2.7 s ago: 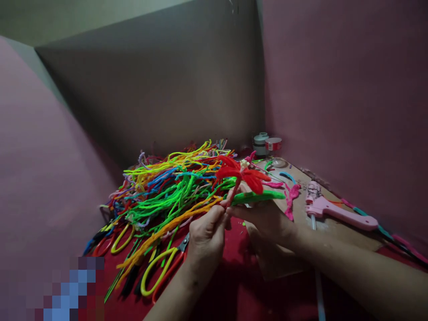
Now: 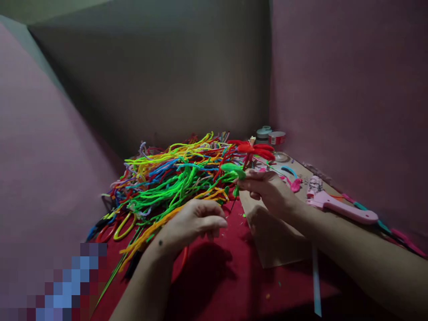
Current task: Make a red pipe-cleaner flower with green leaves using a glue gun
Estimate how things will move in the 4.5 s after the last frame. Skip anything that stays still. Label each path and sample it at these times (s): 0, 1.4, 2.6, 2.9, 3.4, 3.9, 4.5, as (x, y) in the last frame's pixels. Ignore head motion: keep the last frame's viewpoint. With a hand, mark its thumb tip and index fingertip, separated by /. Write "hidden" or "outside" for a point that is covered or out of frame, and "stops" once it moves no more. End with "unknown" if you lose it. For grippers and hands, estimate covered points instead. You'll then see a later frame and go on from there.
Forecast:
red pipe-cleaner flower with green leaf: (249, 156) (246, 164) (240, 166) (238, 165) (241, 163) (245, 165) (240, 163)
left hand: (224, 213)/(219, 219) (234, 208)/(234, 215) (236, 215)/(241, 224) (236, 205)/(236, 213) (232, 208)/(235, 218) (233, 207)/(235, 208) (231, 197)/(228, 207)
right hand: (238, 184)/(243, 188) (236, 203)/(236, 205) (235, 204)/(229, 204) (232, 197)/(233, 197) (233, 204)/(227, 204) (233, 194)/(228, 197) (230, 196)/(227, 206)

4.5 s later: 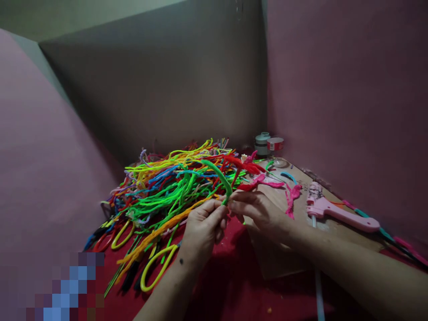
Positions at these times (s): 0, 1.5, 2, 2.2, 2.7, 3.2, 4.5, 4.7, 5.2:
left hand: (230, 205)/(228, 215) (230, 210)/(234, 211) (233, 214)/(236, 224) (234, 212)/(239, 221) (229, 211)/(234, 217) (229, 210)/(231, 217) (229, 210)/(232, 220) (231, 207)/(232, 217) (228, 214)/(234, 219)
right hand: (229, 204)/(227, 214) (230, 202)/(222, 200) (232, 209)/(227, 210) (231, 204)/(226, 207) (228, 204)/(225, 207) (229, 209)/(230, 216) (229, 204)/(224, 210) (230, 206)/(227, 214) (229, 204)/(225, 206)

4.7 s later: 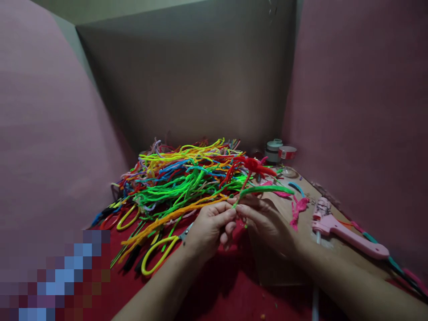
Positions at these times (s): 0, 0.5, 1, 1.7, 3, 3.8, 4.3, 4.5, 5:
right hand: (237, 208)/(233, 215) (236, 206)/(232, 208) (238, 208)/(238, 213) (239, 207)/(243, 212) (239, 211)/(232, 207) (237, 207)/(230, 208) (238, 205)/(233, 205) (237, 206)/(231, 208) (237, 209)/(231, 208)

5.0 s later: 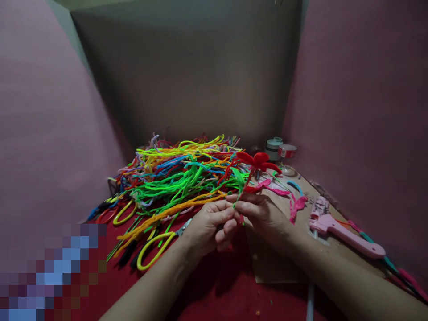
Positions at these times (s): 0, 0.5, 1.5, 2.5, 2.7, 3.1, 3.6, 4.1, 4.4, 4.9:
right hand: (234, 206)/(229, 205) (234, 202)/(228, 202) (237, 203)/(231, 200) (236, 204)/(237, 217) (237, 204)/(233, 207) (235, 203)/(231, 204) (234, 206)/(234, 214) (237, 202)/(236, 209) (237, 201)/(232, 204) (235, 204)/(230, 211)

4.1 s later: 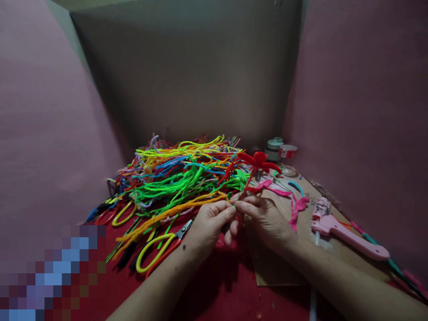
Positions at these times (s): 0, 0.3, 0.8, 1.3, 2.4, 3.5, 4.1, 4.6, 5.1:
red pipe-cleaner flower with green leaf: (255, 166) (262, 168) (259, 168) (260, 168) (220, 181) (215, 181) (214, 175) (219, 176) (218, 171)
left hand: (238, 207)/(238, 222) (233, 211)/(238, 211) (235, 206)/(237, 213) (237, 207)/(243, 216) (230, 223)/(231, 229) (234, 212)/(235, 196) (233, 208)/(232, 222) (231, 209)/(236, 204) (234, 210)/(234, 213)
right hand: (238, 203)/(236, 210) (238, 201)/(232, 205) (235, 205)/(231, 212) (237, 204)/(236, 213) (230, 245)/(217, 244) (230, 229)/(221, 242) (231, 223)/(218, 235) (231, 231)/(223, 241) (227, 221)/(221, 232)

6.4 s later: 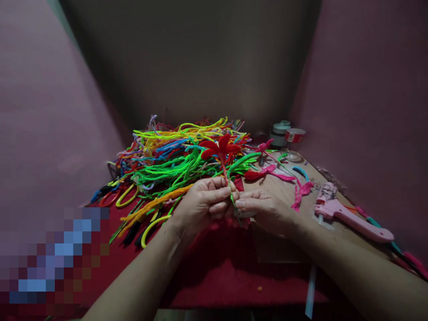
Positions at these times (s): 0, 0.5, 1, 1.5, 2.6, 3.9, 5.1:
red pipe-cleaner flower with green leaf: (222, 153) (216, 154) (220, 161) (233, 151) (233, 157) (265, 183) (269, 179)
scissors with red and yellow handles: (156, 230) (156, 230) (156, 230) (156, 230) (156, 230) (176, 232) (264, 308)
left hand: (235, 189)/(238, 192) (241, 192)/(238, 193) (234, 191)/(242, 189) (240, 193)/(234, 196) (238, 193)/(237, 197) (169, 232)/(171, 234) (270, 297)/(272, 293)
right hand: (235, 206)/(230, 218) (235, 205)/(232, 215) (232, 208)/(225, 221) (230, 205)/(232, 217) (239, 205)/(246, 219) (255, 208)/(257, 223) (266, 211)/(259, 210)

